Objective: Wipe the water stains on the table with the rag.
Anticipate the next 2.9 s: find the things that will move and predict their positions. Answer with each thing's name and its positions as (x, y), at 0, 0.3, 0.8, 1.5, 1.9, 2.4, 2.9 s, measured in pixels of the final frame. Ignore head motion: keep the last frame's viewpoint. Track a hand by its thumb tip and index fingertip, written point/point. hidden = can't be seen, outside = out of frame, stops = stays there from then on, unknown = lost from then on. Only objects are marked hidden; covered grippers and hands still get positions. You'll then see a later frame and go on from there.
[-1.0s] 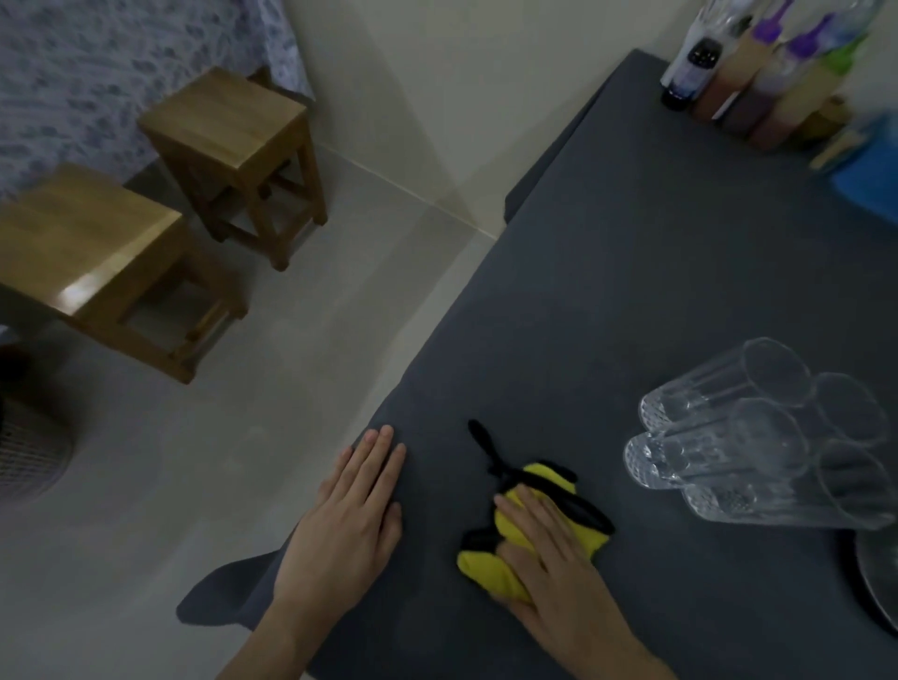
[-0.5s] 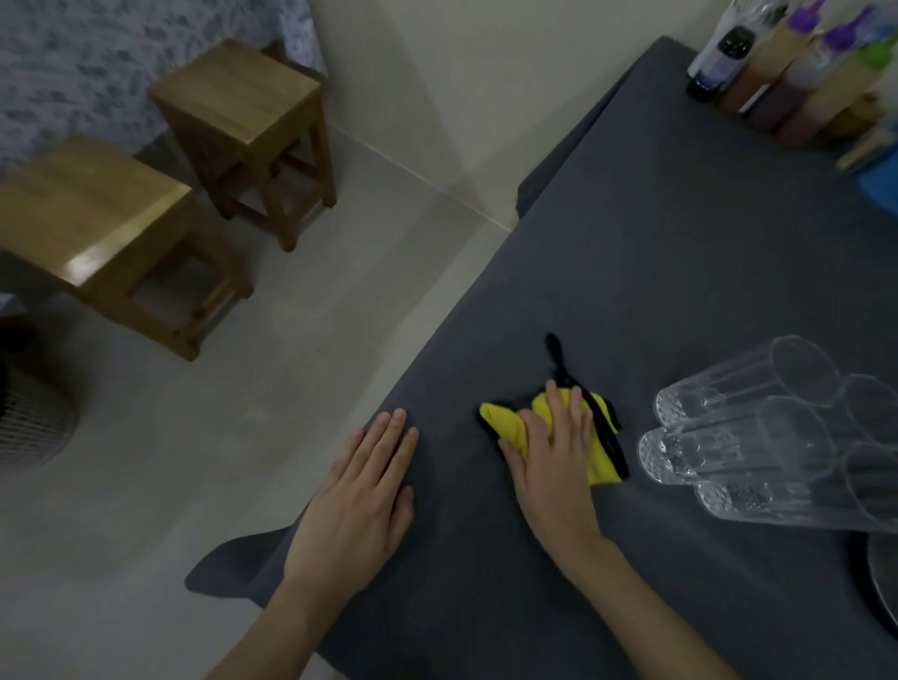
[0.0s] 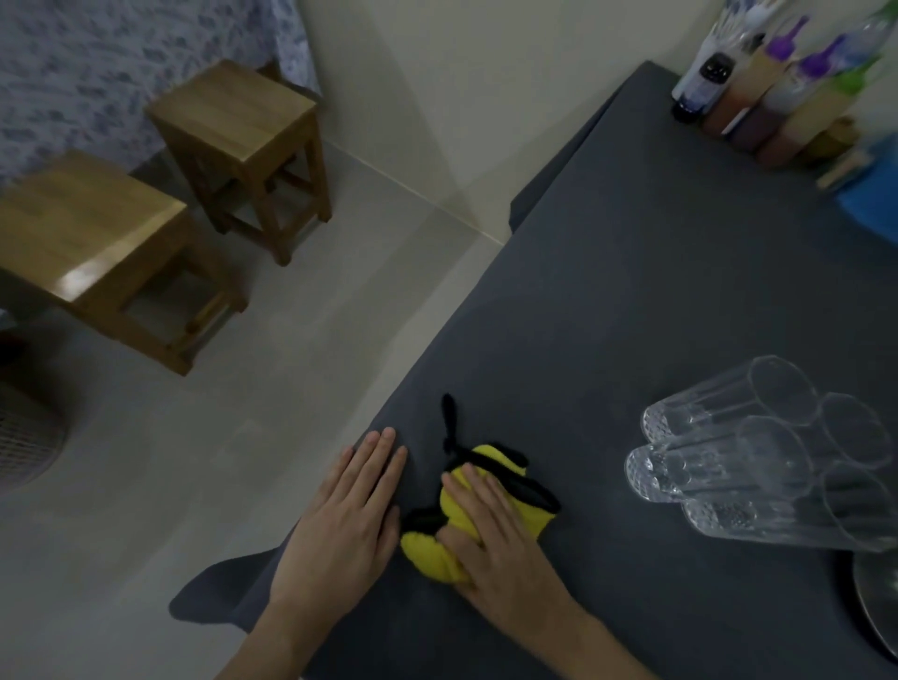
yellow rag with black trim: (478, 512) (542, 395) (467, 371) (560, 434) (515, 454) outside (583, 653)
left hand: (397, 507)/(398, 449) (399, 507)/(398, 450) (398, 506)/(398, 449) (399, 506)/(398, 449) (400, 506)/(399, 448) (399, 505)/(397, 450) (469, 595)/(457, 527)
right hand: (438, 542)/(444, 532) (501, 403)/(512, 385) (423, 380)/(442, 371) (520, 434)/(534, 418) (479, 476)/(487, 451) (690, 676)/(712, 657) outside/(539, 653)

